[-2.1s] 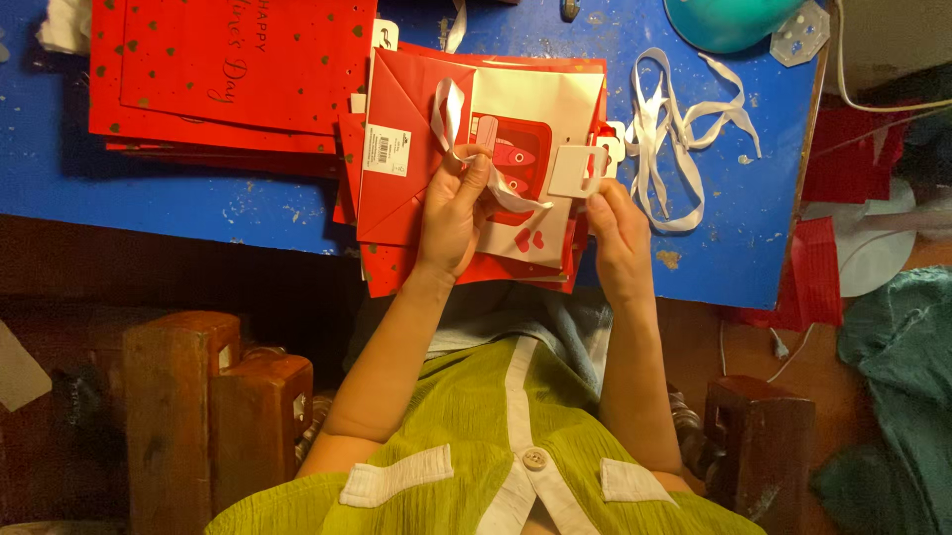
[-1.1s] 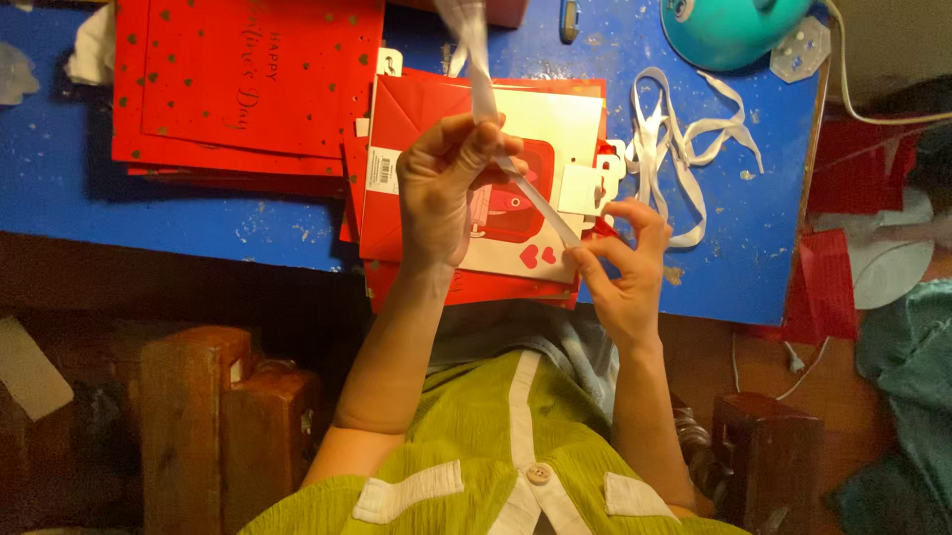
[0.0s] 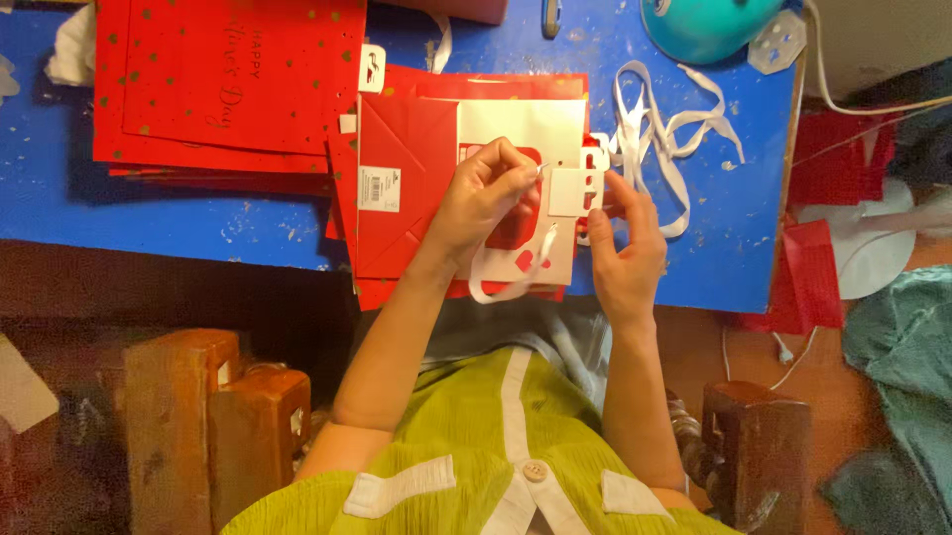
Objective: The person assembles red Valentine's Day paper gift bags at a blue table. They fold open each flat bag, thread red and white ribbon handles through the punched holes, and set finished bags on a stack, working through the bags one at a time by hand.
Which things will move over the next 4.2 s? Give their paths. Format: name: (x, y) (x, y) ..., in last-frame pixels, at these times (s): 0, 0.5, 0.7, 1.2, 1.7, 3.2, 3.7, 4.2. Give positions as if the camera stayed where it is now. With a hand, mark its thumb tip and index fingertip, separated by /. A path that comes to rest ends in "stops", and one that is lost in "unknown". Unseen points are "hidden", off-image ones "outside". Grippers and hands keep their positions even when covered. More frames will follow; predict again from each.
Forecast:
white ribbon handle: (483, 294) (474, 287) (473, 288) (473, 289) (473, 286) (487, 261) (560, 158) (558, 160)
left hand: (530, 167)/(523, 178) (530, 168)/(522, 159) (525, 166)/(533, 153) (526, 171)/(533, 163) (537, 166)/(534, 148) stops
right hand: (594, 211)/(608, 176) (579, 200)/(590, 170) (577, 203)/(584, 172) (570, 200)/(576, 172) (561, 182)/(561, 148) (559, 159)/(561, 154) (569, 153)/(563, 153) (567, 159)/(565, 149)

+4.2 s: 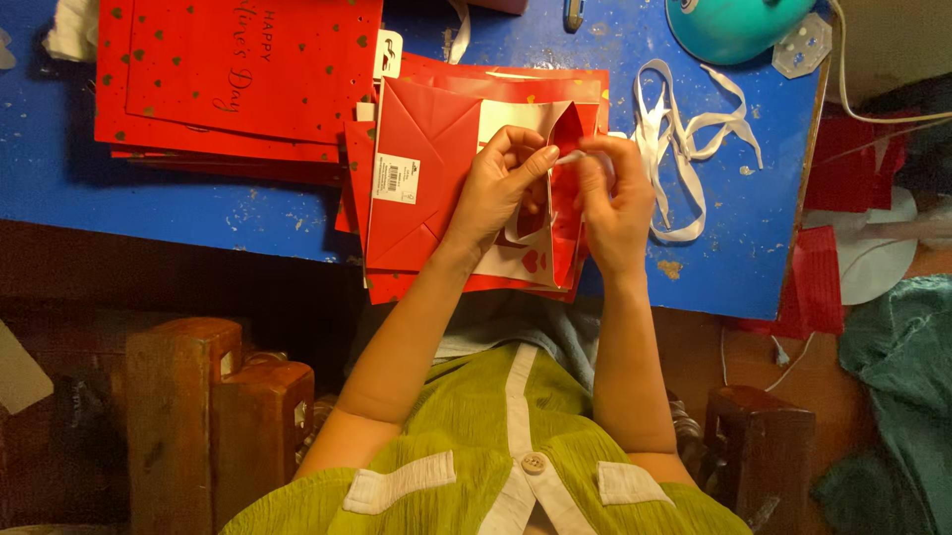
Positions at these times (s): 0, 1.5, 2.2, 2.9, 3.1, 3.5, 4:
white ribbon handle: (571, 158) (534, 213) (610, 160) (622, 144) (558, 131) (569, 161) (591, 153)
left hand: (549, 150)/(543, 146) (541, 158)/(542, 146) (583, 213)/(566, 175) (539, 223)/(543, 163) (539, 224)/(542, 171) (521, 226)/(536, 166) (518, 229)/(533, 164)
right hand: (581, 158)/(580, 147) (570, 176)/(571, 165) (631, 154)/(626, 152) (700, 224)/(687, 186) (598, 198)/(586, 159) (555, 228)/(534, 226) (612, 246)/(594, 195)

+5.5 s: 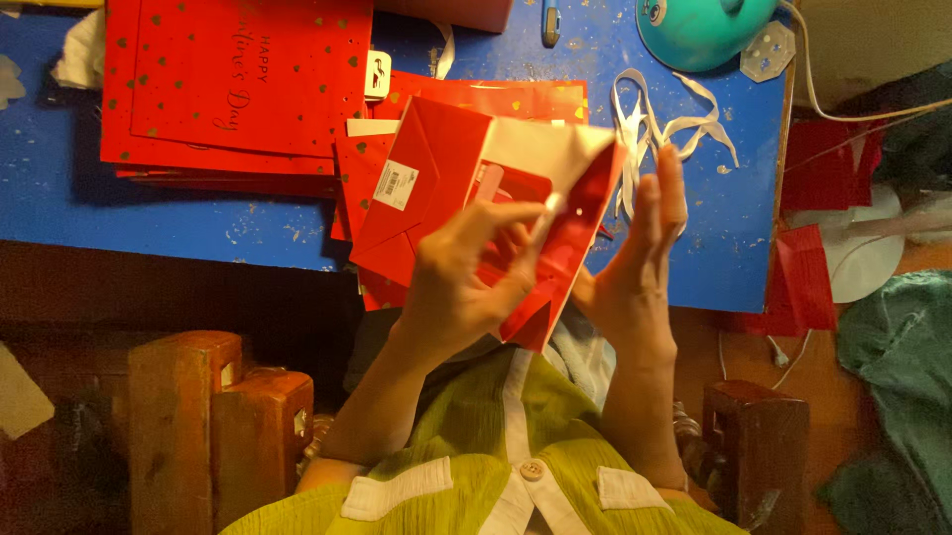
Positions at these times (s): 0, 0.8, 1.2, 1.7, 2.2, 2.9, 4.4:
red and white gift bag with camera print: (483, 211) (467, 154) (466, 160) stops
white ribbon handle: (654, 134) (654, 134) (654, 134) (654, 134) (666, 169) (678, 184) (650, 175)
left hand: (531, 255)/(536, 210) (551, 219)/(541, 188) (547, 210)/(526, 169) (523, 190)/(519, 185) (534, 191)/(518, 203) (553, 203)/(523, 196) (520, 197)/(520, 190)
right hand: (556, 235)/(625, 175) (569, 220)/(564, 189) (592, 209)/(582, 195) (631, 192)/(633, 184) (630, 195)/(639, 198) (599, 180)/(611, 172) (543, 200)/(547, 197)

